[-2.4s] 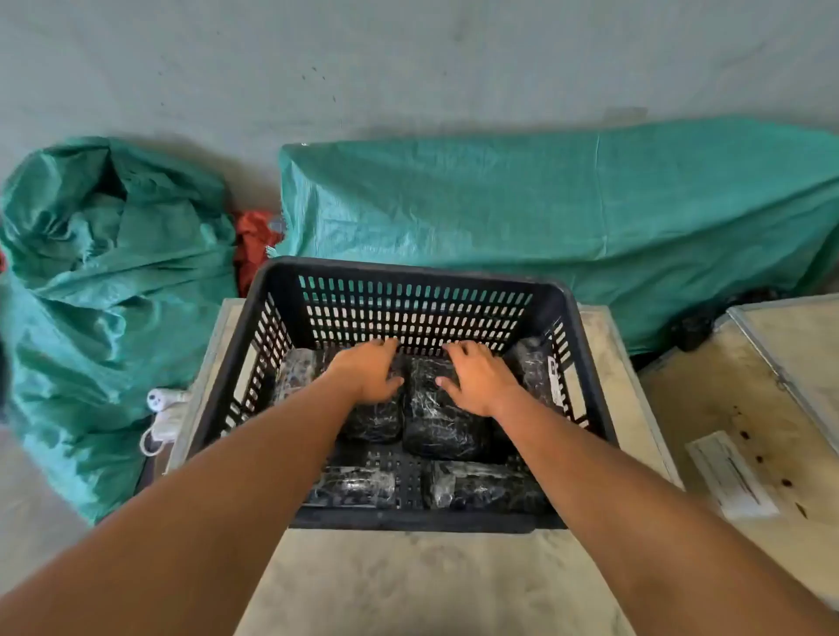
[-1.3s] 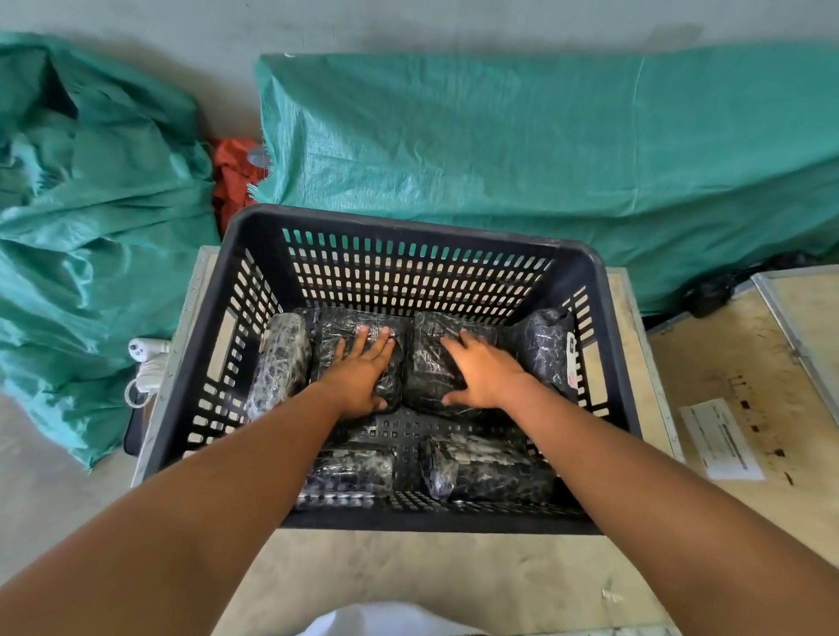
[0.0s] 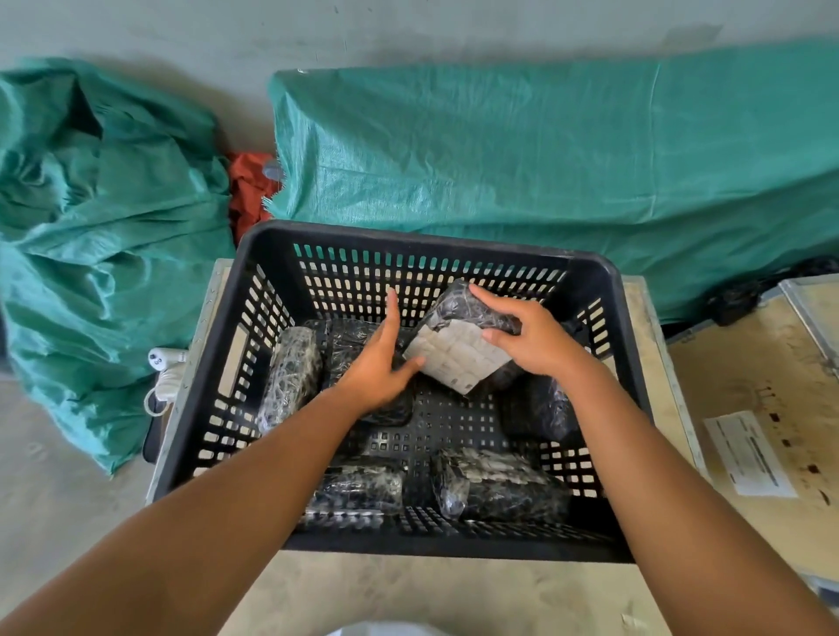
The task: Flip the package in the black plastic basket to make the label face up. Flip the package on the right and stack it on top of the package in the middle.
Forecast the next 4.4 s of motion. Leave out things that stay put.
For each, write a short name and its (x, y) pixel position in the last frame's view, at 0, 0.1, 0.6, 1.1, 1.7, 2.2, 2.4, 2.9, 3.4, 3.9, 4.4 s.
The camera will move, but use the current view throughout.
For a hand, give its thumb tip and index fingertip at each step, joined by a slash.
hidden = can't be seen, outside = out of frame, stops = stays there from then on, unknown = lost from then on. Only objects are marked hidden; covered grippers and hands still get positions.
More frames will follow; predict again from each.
black wrapped package with white label: (465, 341) (465, 347) (455, 355) (467, 367) (460, 372) (462, 373) (462, 373) (465, 377) (476, 423) stops
dark package with red-printed label: (556, 396) (556, 396) (556, 396) (556, 396) (556, 396) (551, 385) (554, 388) (560, 407) (568, 384) (588, 352) (586, 384)
left hand: (425, 359)/(390, 289) (433, 366)/(417, 295) (431, 361)/(433, 310) (451, 391)/(445, 331) (442, 405)/(435, 346) (442, 404)/(444, 349) (438, 404)/(446, 356) (449, 421)/(459, 369) (505, 437)/(514, 347) (546, 358)/(545, 261) (488, 297)/(450, 185)
right hand: (482, 336)/(470, 284) (483, 335)/(468, 283) (469, 362)/(490, 302) (473, 381)/(488, 321) (469, 402)/(480, 356) (539, 366)/(548, 325) (535, 385)/(567, 330) (515, 383)/(531, 333) (553, 350)/(583, 308) (632, 252)/(646, 214) (575, 348)/(581, 278)

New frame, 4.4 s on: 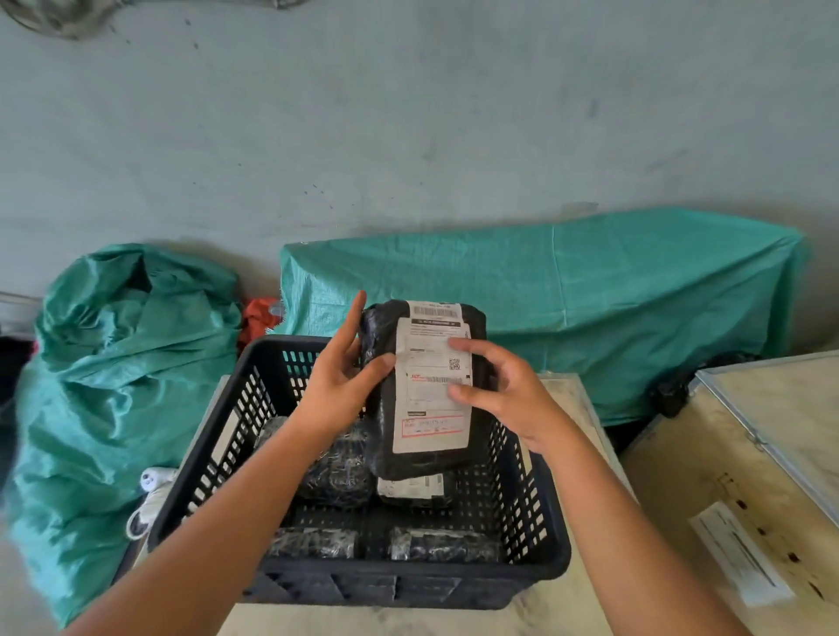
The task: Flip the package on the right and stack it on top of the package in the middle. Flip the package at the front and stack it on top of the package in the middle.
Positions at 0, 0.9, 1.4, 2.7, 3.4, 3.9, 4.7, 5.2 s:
dark package with red-printed label: (425, 388) (419, 447) (417, 446) (416, 488) stops
film-wrapped package with torn white label: (444, 544) (444, 544) (444, 544) (442, 529) (429, 434) (446, 390) (423, 430) (423, 432)
left hand: (390, 359)/(364, 297) (408, 463)/(402, 402) (403, 458)/(402, 405) (404, 546)/(439, 491) (394, 394)/(407, 361) (423, 412)/(420, 341) (409, 433)/(398, 387) (407, 437)/(396, 386)
right hand: (449, 389)/(450, 347) (429, 441)/(440, 404) (429, 440)/(439, 403) (464, 510)/(456, 493) (452, 457)/(450, 412) (467, 402)/(472, 354) (435, 423)/(445, 388) (435, 427)/(443, 390)

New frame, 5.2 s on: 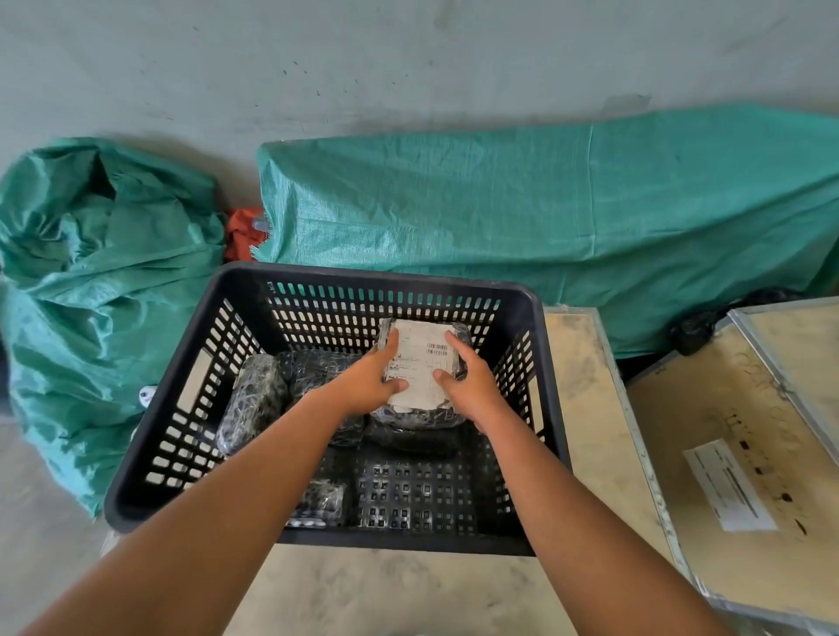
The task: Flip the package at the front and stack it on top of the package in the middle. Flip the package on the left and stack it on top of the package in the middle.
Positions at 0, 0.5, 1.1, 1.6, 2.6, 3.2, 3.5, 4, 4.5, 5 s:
black plastic basket: (357, 409) (357, 409) (357, 409) (363, 404) (377, 409) (361, 408) stops
black wrapped package with creased label: (323, 387) (323, 387) (325, 398) (337, 396) (314, 356) (315, 366) (305, 354) (336, 383) (324, 397) (330, 401)
left hand: (404, 382)/(392, 325) (340, 360)/(333, 314) (228, 380)/(230, 339) (209, 372)/(215, 322) (204, 375)/(213, 316) (277, 368)/(272, 292) (277, 354)/(280, 294) (310, 404)/(303, 350) (298, 421)/(289, 368) (312, 425)/(304, 371)
right hand: (436, 373)/(446, 331) (403, 367)/(405, 340) (304, 426)/(298, 392) (332, 442)/(305, 379) (310, 347)/(304, 306) (328, 292)/(320, 276) (310, 352)/(338, 284) (339, 370)/(346, 323) (346, 400)/(349, 351) (346, 416)/(350, 373)

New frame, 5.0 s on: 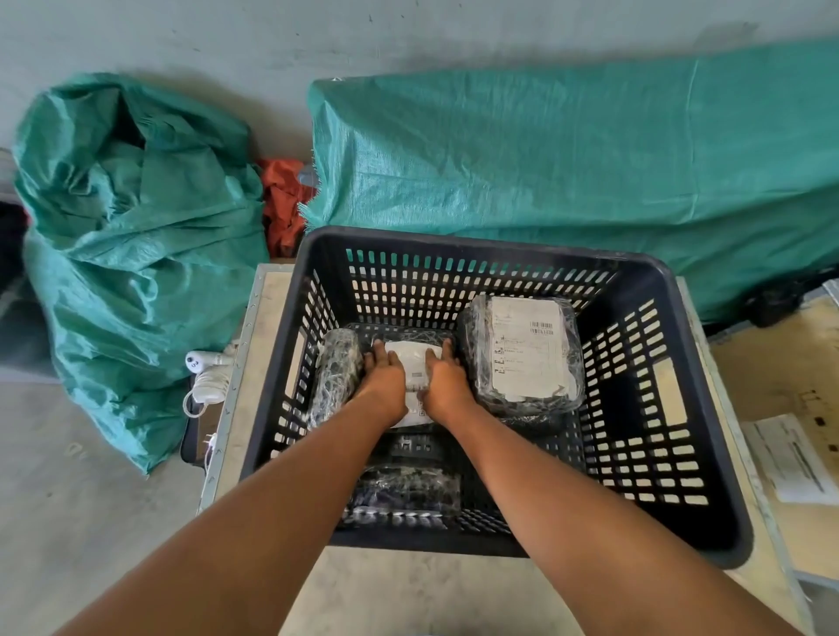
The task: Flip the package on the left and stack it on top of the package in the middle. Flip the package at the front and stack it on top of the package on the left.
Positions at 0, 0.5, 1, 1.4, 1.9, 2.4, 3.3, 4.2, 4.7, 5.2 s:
black wrapped package with creased label: (412, 378) (410, 383) (408, 427) stops
bubble-wrapped package with white label: (336, 375) (336, 375) (325, 403) (327, 412) (330, 414) (460, 423) (460, 414) (413, 371) (410, 362) (411, 392)
left hand: (397, 404)/(384, 345) (404, 381)/(400, 323) (312, 365)/(310, 314) (290, 365)/(305, 313) (300, 365)/(302, 305) (381, 349)/(396, 254) (399, 341)/(402, 270) (387, 362)/(393, 315) (388, 358)/(391, 312) (405, 328)/(394, 286)
right hand: (430, 393)/(430, 347) (427, 393)/(429, 348) (332, 378)/(344, 340) (329, 418)/(329, 359) (351, 393)/(351, 337) (506, 313)/(456, 259) (454, 373)/(484, 263) (412, 392)/(431, 326) (407, 393)/(447, 330) (425, 369)/(439, 326)

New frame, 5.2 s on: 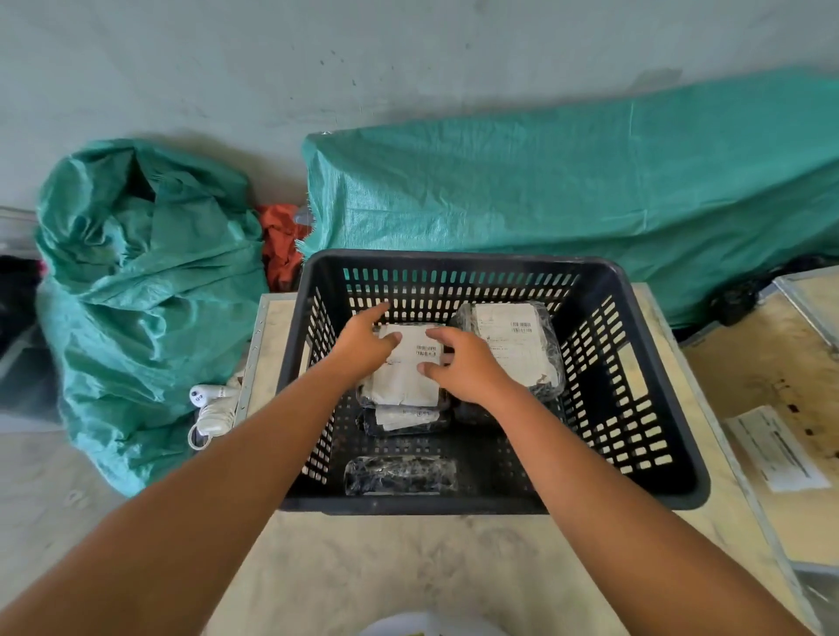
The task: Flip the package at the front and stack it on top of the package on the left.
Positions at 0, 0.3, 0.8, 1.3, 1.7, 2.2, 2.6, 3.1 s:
bubble-wrapped package with white label: (404, 366) (406, 389) stops
film-wrapped package with white barcode label: (400, 475) (400, 475) (407, 467) (405, 458) (410, 386) (429, 298) (420, 325) (409, 340)
left hand: (398, 333)/(386, 299) (390, 416)/(397, 382) (375, 489)/(403, 445) (379, 465)/(417, 422) (373, 375)/(403, 323) (395, 298)/(395, 199) (388, 350)/(390, 277) (384, 366)/(383, 305)
right hand: (417, 367)/(427, 330) (442, 443)/(433, 403) (443, 482)/(423, 464) (447, 447)/(428, 434) (447, 419)/(439, 381) (476, 323)/(472, 273) (448, 335)/(447, 296) (425, 354)/(430, 312)

